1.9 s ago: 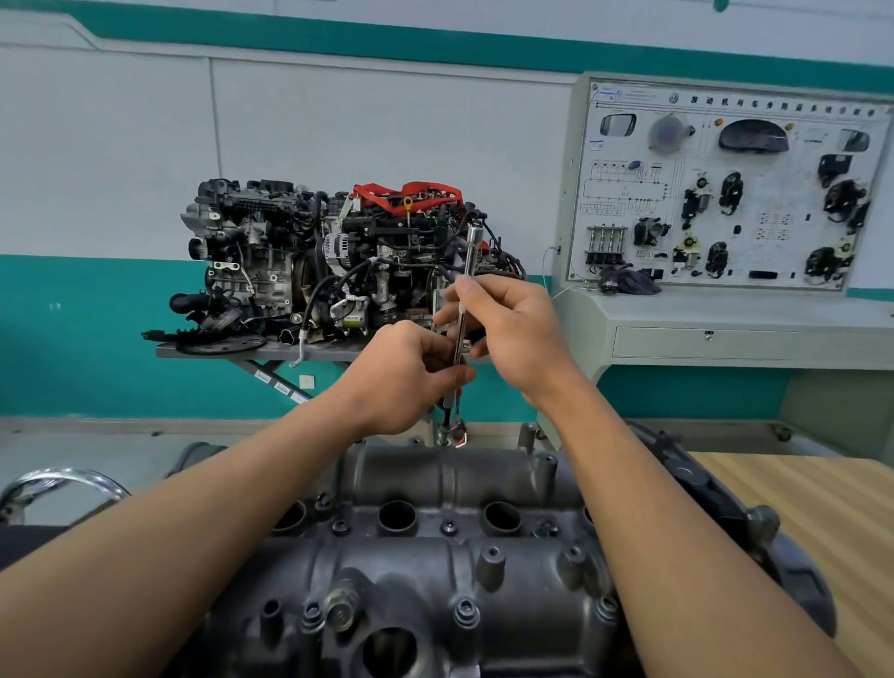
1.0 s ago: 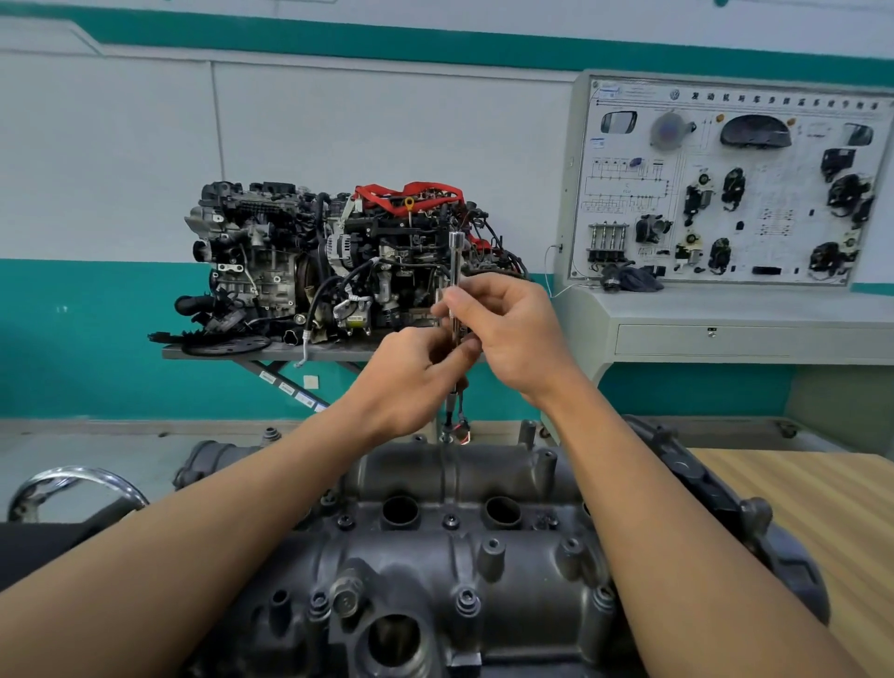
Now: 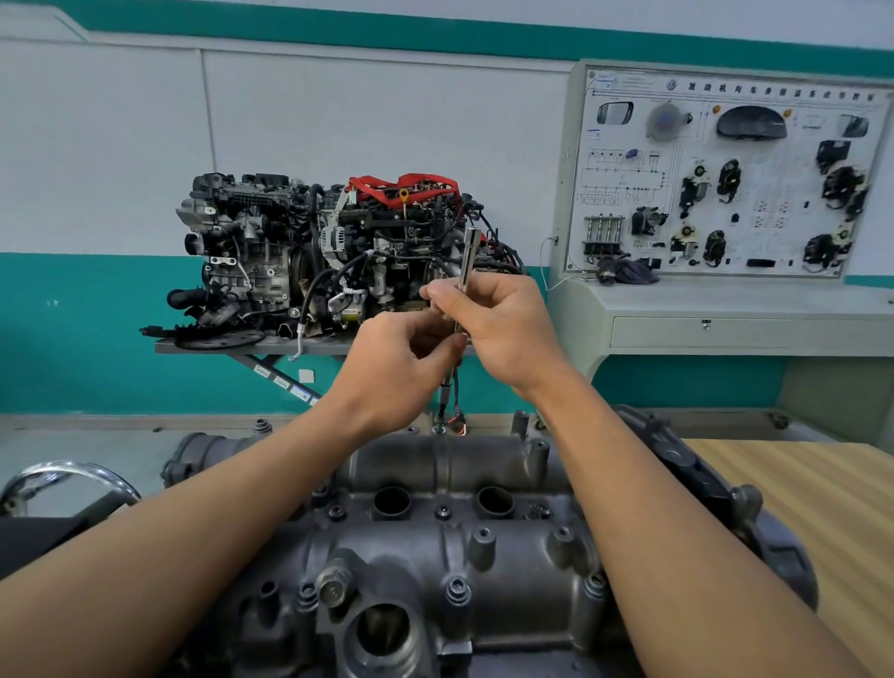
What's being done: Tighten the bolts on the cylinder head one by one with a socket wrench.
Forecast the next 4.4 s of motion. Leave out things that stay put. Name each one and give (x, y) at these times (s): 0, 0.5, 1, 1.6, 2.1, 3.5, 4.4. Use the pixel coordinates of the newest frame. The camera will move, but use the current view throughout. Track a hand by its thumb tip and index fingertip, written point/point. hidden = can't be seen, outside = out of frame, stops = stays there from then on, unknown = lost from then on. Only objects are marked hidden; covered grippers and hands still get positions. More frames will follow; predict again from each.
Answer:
chrome socket extension bar with bit: (457, 327) (439, 323) (444, 324) (449, 327) stops
left hand: (460, 336)/(464, 341) (457, 340)/(459, 345) (451, 342)/(462, 344) (469, 348)/(451, 350) (466, 348)/(453, 363) (469, 364)/(452, 356) (445, 355)/(453, 361)
right hand: (436, 288)/(429, 302) (439, 285)/(425, 304) (438, 287)/(428, 299) (433, 288)/(440, 301) (445, 280)/(434, 293) (433, 289)/(444, 298) (454, 280)/(429, 289)

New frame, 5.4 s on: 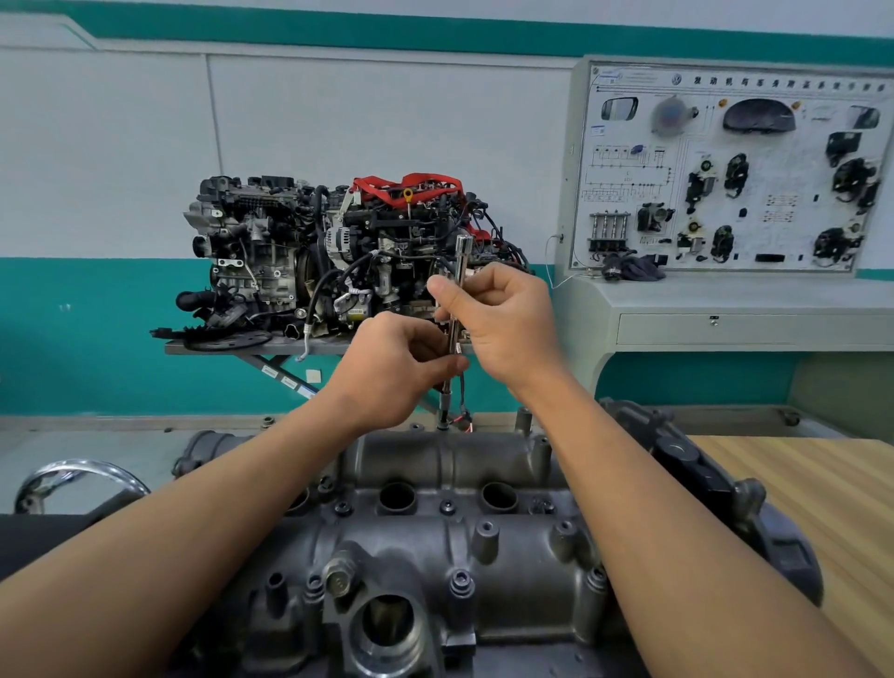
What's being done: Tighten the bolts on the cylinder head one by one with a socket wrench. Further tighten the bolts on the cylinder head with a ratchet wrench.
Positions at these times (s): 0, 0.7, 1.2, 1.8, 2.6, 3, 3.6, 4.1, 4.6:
chrome socket extension bar with bit: (454, 331) (452, 332) (465, 305) (543, 329) (476, 319) (590, 318) hidden outside outside
left hand: (463, 360)/(449, 369) (461, 379)/(455, 386) (460, 360)/(459, 367) (550, 362)/(551, 370) (481, 372)/(470, 382) (588, 397)/(576, 405) unknown
right hand: (436, 281)/(451, 302) (448, 281)/(439, 306) (456, 254)/(454, 274) (546, 267)/(545, 303) (479, 259)/(468, 287) (607, 216)/(579, 252) unknown

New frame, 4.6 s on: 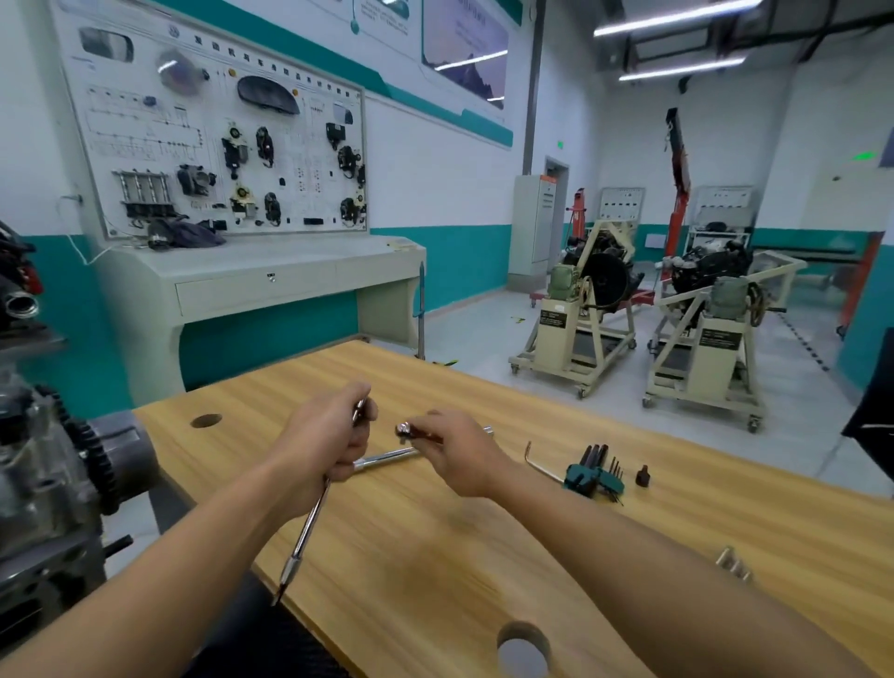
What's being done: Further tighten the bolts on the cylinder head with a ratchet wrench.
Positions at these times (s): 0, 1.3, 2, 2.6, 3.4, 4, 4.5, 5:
chrome socket extension bar with bit: (320, 499) outside outside outside outside outside outside outside
red-handled ratchet wrench: (436, 436) outside outside outside outside outside outside outside
left hand: (368, 387)/(374, 416) outside outside outside outside outside outside outside
right hand: (415, 438)/(405, 440) outside outside outside outside outside outside outside

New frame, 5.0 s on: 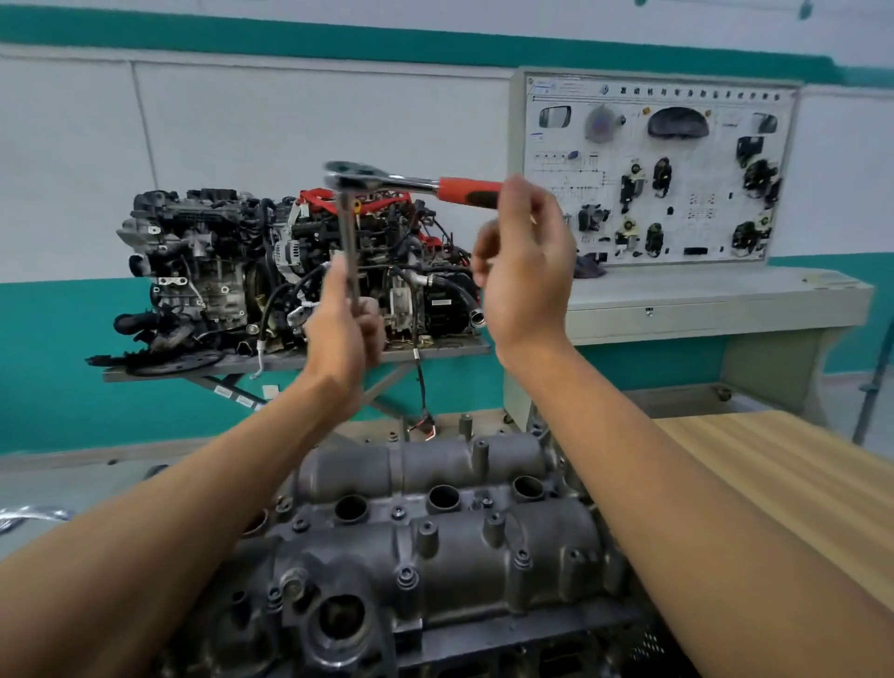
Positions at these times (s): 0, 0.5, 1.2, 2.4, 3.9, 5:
chrome socket extension bar with bit: (352, 291) (277, 341) (301, 350) (282, 352) (313, 354) (210, 347)
red-handled ratchet wrench: (436, 187) (349, 244) (362, 258) (338, 265) (376, 260) (274, 243)
left hand: (343, 262)/(361, 334) (264, 206)/(269, 274) (300, 234)/(290, 284) (271, 251)/(320, 331) (349, 361)/(330, 392) (212, 217)/(206, 261)
right hand: (507, 187)/(490, 208) (404, 234)/(390, 250) (410, 250)/(402, 264) (381, 255)/(395, 272) (430, 246)/(431, 257) (324, 228)/(328, 244)

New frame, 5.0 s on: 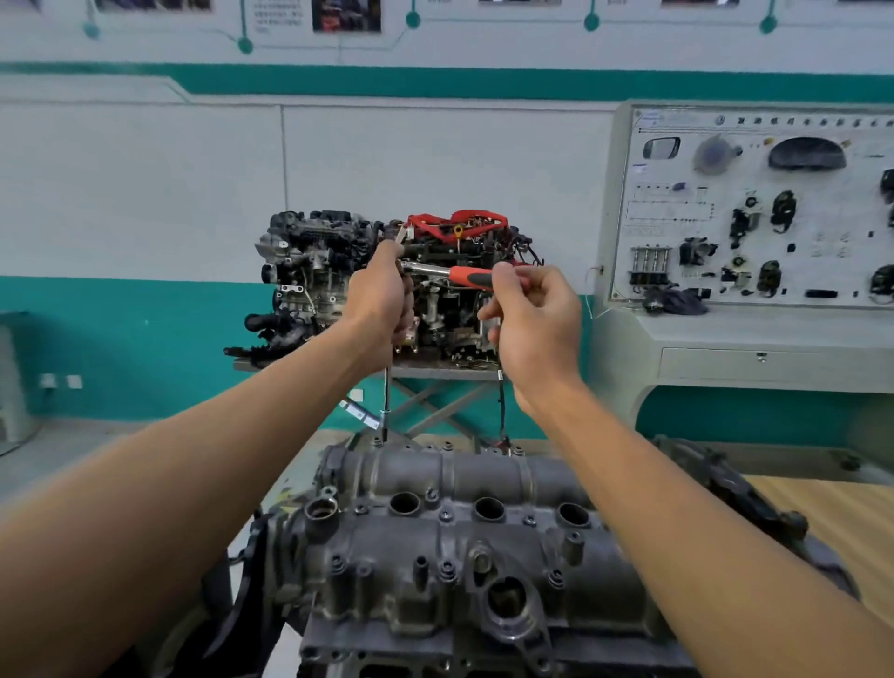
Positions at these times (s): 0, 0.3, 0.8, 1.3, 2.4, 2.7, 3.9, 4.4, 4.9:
chrome socket extension bar with bit: (388, 355) (381, 362) (381, 365) (385, 365) (387, 363) (382, 315) (339, 438) (336, 448) (331, 456)
red-handled ratchet wrench: (457, 275) (447, 281) (427, 301) (457, 289) (441, 280) (458, 241) (455, 310) (425, 317) (445, 328)
left hand: (400, 250)/(399, 286) (389, 257)/(394, 290) (399, 266)/(399, 304) (406, 267)/(382, 301) (409, 379)/(406, 394) (409, 332)/(382, 357) (338, 468)/(336, 461) (358, 491)/(316, 464) (378, 481)/(329, 515)
right hand: (500, 265)/(500, 279) (488, 276)/(489, 287) (430, 304)/(454, 312) (501, 293)/(488, 292) (475, 287)/(471, 283) (466, 262)/(498, 244) (364, 253)/(331, 302) (345, 268)/(313, 308) (353, 278)/(303, 322)

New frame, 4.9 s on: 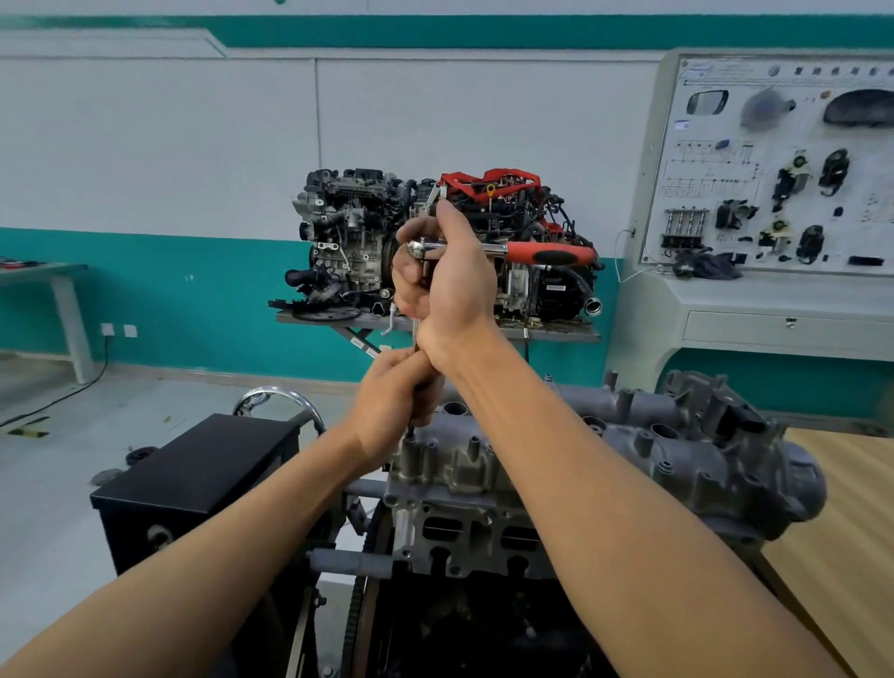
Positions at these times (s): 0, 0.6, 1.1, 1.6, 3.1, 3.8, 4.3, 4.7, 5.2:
chrome socket extension bar with bit: (416, 347) (418, 343) (419, 347) (455, 248) (500, 357) (505, 356) (579, 313) (625, 358) (604, 359)
red-handled ratchet wrench: (504, 253) (505, 248) (503, 248) (548, 124) (594, 277) (596, 280) (718, 207) (767, 267) (694, 264)
left hand: (448, 370)/(415, 389) (446, 359)/(431, 390) (442, 366)/(427, 393) (484, 277)/(471, 291) (520, 383)/(530, 398) (519, 375)/(529, 386) (600, 345)/(593, 354) (616, 412)/(604, 414) (598, 418)/(595, 419)
right hand: (434, 213)/(401, 244) (440, 207)/(409, 240) (431, 207)/(399, 246) (462, 104)/(428, 121) (544, 212)/(488, 252) (528, 208)/(482, 255) (630, 150)/(586, 189) (683, 210)/(646, 243) (625, 216)/(607, 250)

